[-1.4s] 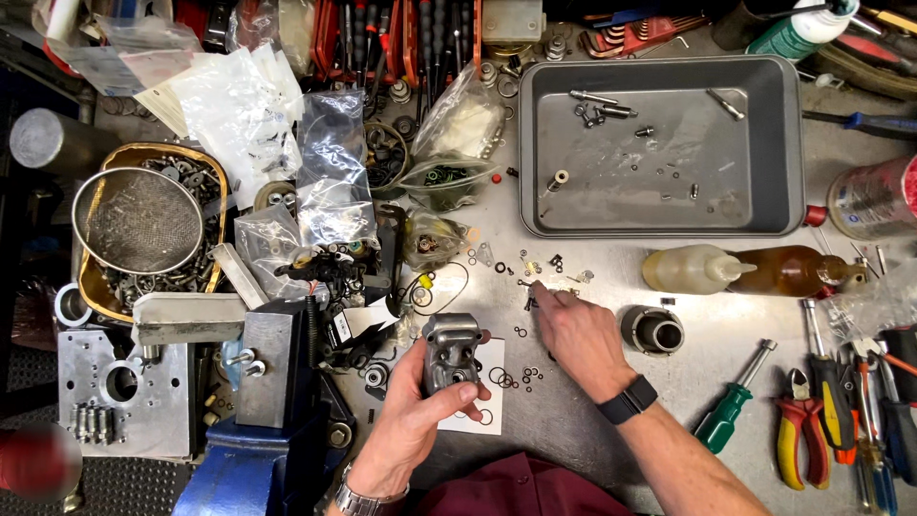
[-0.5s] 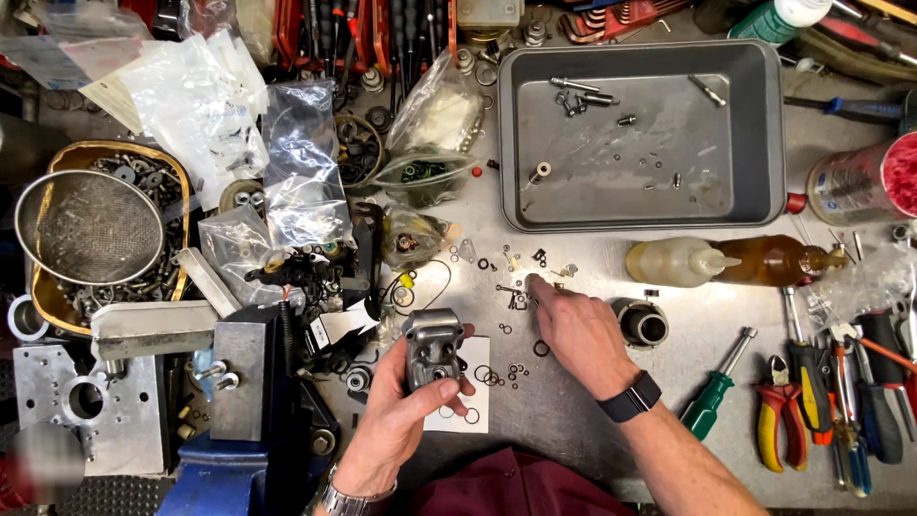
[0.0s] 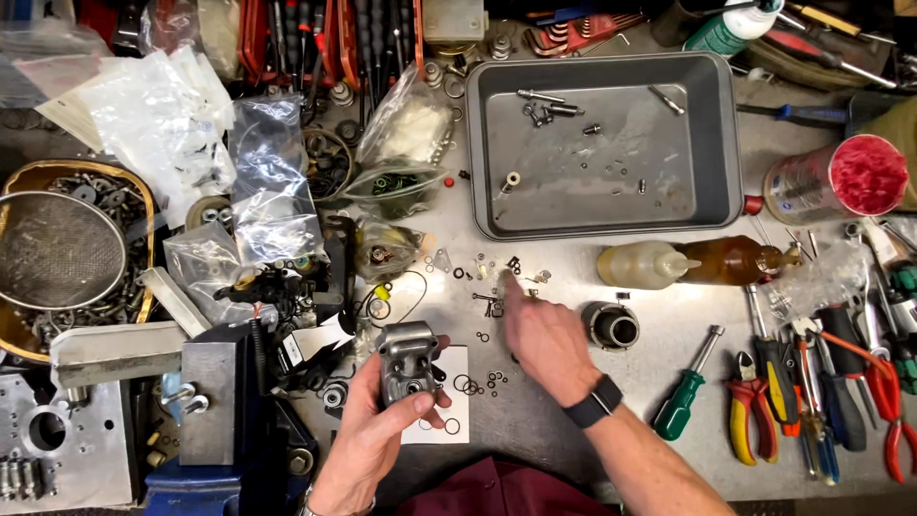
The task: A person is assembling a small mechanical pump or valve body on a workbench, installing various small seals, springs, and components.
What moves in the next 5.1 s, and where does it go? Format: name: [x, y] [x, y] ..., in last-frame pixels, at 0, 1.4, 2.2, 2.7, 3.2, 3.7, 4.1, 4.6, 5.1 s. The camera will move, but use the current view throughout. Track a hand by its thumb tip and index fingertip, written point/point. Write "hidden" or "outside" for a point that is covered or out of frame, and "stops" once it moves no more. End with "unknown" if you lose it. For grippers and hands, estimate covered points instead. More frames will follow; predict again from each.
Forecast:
left hand: [431, 396]/[429, 351] [437, 405]/[435, 350] [436, 411]/[434, 353] [433, 411]/[430, 357] [434, 410]/[432, 355] [428, 405]/[425, 351] [430, 407]/[427, 350] stops
right hand: [521, 317]/[504, 277] [579, 286]/[571, 287] [547, 308]/[548, 292] [507, 337]/[504, 321] [499, 315]/[508, 311] [530, 274]/[550, 238] [504, 305]/[499, 291] [498, 310]/[496, 306] [520, 330]/[500, 296]

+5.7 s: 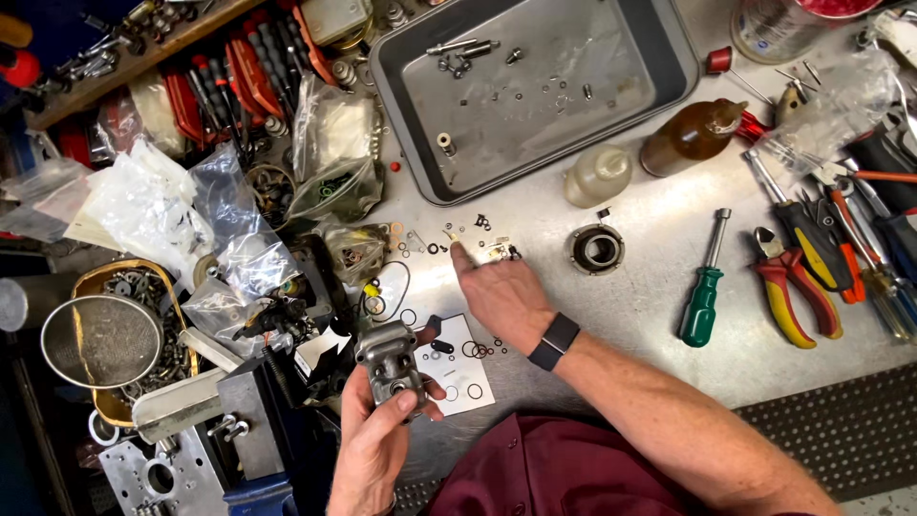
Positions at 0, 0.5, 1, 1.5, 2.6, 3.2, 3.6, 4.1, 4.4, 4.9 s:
gray metal pump body: [391, 364] [400, 368] [388, 366] [383, 368] [409, 406] [462, 443] [473, 443] [457, 446] [454, 426] [458, 379]
small dark valve fitting: [513, 252] [513, 252] [513, 252] [513, 252] [513, 252] [513, 252] [513, 252] [523, 246] [532, 243] [532, 243]
left hand: [414, 394]/[414, 346] [423, 398]/[421, 349] [413, 398]/[411, 344] [407, 399]/[406, 351] [436, 445]/[433, 376] [486, 471]/[481, 418] [502, 475]/[493, 420] [482, 476]/[473, 422] [476, 452]/[467, 401] [483, 402]/[477, 352]
right hand: [497, 282]/[459, 245] [472, 261]/[465, 270] [486, 238]/[472, 238] [479, 231]/[480, 241] [581, 332]/[590, 320] [698, 437]/[710, 428] [660, 441]/[669, 447] [521, 294]/[516, 252] [542, 302]/[542, 258] [655, 283]/[641, 258]

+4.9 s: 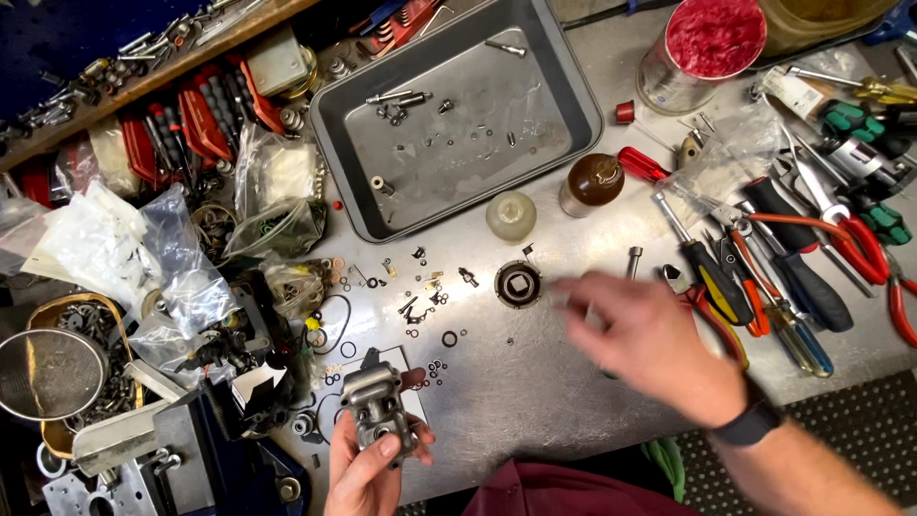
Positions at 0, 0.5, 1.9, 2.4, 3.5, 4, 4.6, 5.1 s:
gray metal pump body: [377, 409] [374, 320] [468, 322] [473, 328] [466, 311] [411, 292] [408, 285] [404, 288]
left hand: [395, 431]/[401, 382] [385, 341]/[402, 310] [508, 356]/[493, 308] [511, 353]/[492, 304] [492, 349]/[494, 311] [438, 309]/[434, 275] [432, 298]/[430, 266] [432, 309]/[428, 270]
right hand: [557, 316]/[547, 293] [548, 139]/[550, 148] [500, 315]/[499, 327] [509, 319]/[501, 320] [502, 314]/[498, 311] [465, 138]/[459, 140] [468, 145]/[469, 144] [461, 119]/[452, 121]

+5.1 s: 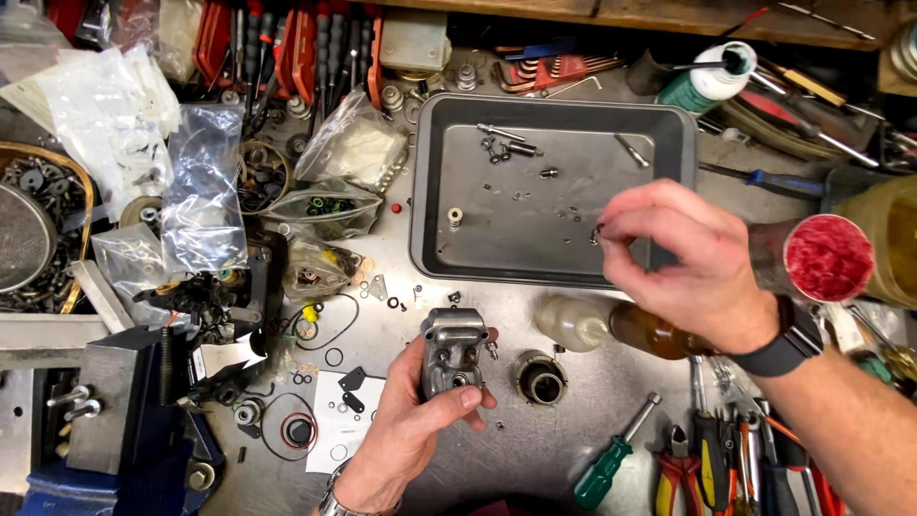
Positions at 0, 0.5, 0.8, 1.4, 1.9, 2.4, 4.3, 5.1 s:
gray metal pump body: [454, 353] [461, 379] [462, 384] [462, 391] [457, 387] [466, 375] [447, 461] [434, 400]
tiny black seal ring: [599, 229] [630, 267] [625, 273] hidden hidden hidden hidden hidden
left hand: [480, 396]/[482, 341] [487, 425]/[488, 367] [487, 431]/[488, 372] [488, 439]/[489, 378] [480, 433]/[482, 376] [486, 417]/[487, 365] [469, 507]/[479, 441] [458, 439]/[461, 391]
right hand: [609, 232]/[604, 234] [636, 276]/[631, 265] [627, 285]/[626, 273] [655, 293]/[658, 284] [695, 264]/[679, 259] [668, 245]/[657, 242] unknown

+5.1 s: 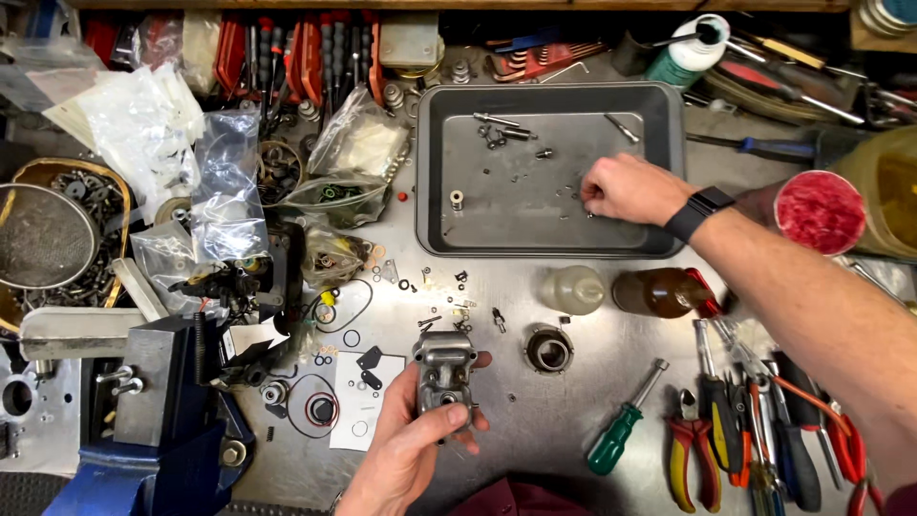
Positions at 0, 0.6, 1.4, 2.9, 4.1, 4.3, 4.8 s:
gray metal pump body: [444, 376] [465, 345] [495, 372] [473, 319] [493, 366] [496, 370] [501, 368]
left hand: [467, 408]/[469, 368] [492, 379]/[491, 335] [537, 405]/[508, 362] [506, 344]/[493, 303] [536, 405]/[519, 351] [537, 411]/[521, 351] [537, 413]/[525, 365]
right hand: [592, 203]/[590, 207] [581, 213]/[596, 208] [517, 385]/[515, 377] [580, 198]/[584, 198] [534, 377]/[521, 363] [537, 380]/[529, 372] [534, 383]/[527, 374]

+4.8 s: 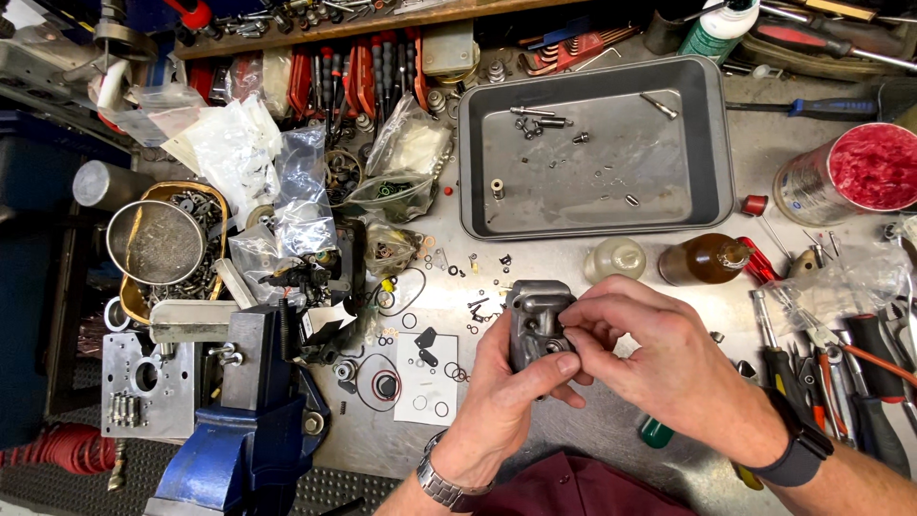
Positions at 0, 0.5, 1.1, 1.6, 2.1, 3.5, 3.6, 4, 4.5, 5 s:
gray metal pump body: [540, 325] [508, 313] [487, 293] [506, 310] [511, 343] [457, 361] [461, 360] [486, 375] [504, 379] [503, 384]
tiny metal washer: [550, 358] [550, 358] [550, 358] hidden hidden hidden hidden [511, 370] [528, 370] [533, 370]
left hand: [574, 361]/[564, 324] [534, 340]/[536, 308] [512, 313]/[509, 283] [545, 332]/[523, 306] [549, 366]/[501, 308] [486, 376]/[477, 343] [490, 383]/[480, 346] [510, 408]/[500, 348] [539, 409]/[502, 350] [539, 413]/[495, 348]
right hand: [570, 334]/[563, 326] [613, 156]/[602, 156] [600, 187]/[601, 171] [525, 320]/[527, 325] [530, 363]/[524, 359] [560, 381]/[554, 368] [554, 384]/[550, 369] [517, 384]/[508, 372] [532, 383]/[529, 375] [541, 381]/[537, 368]

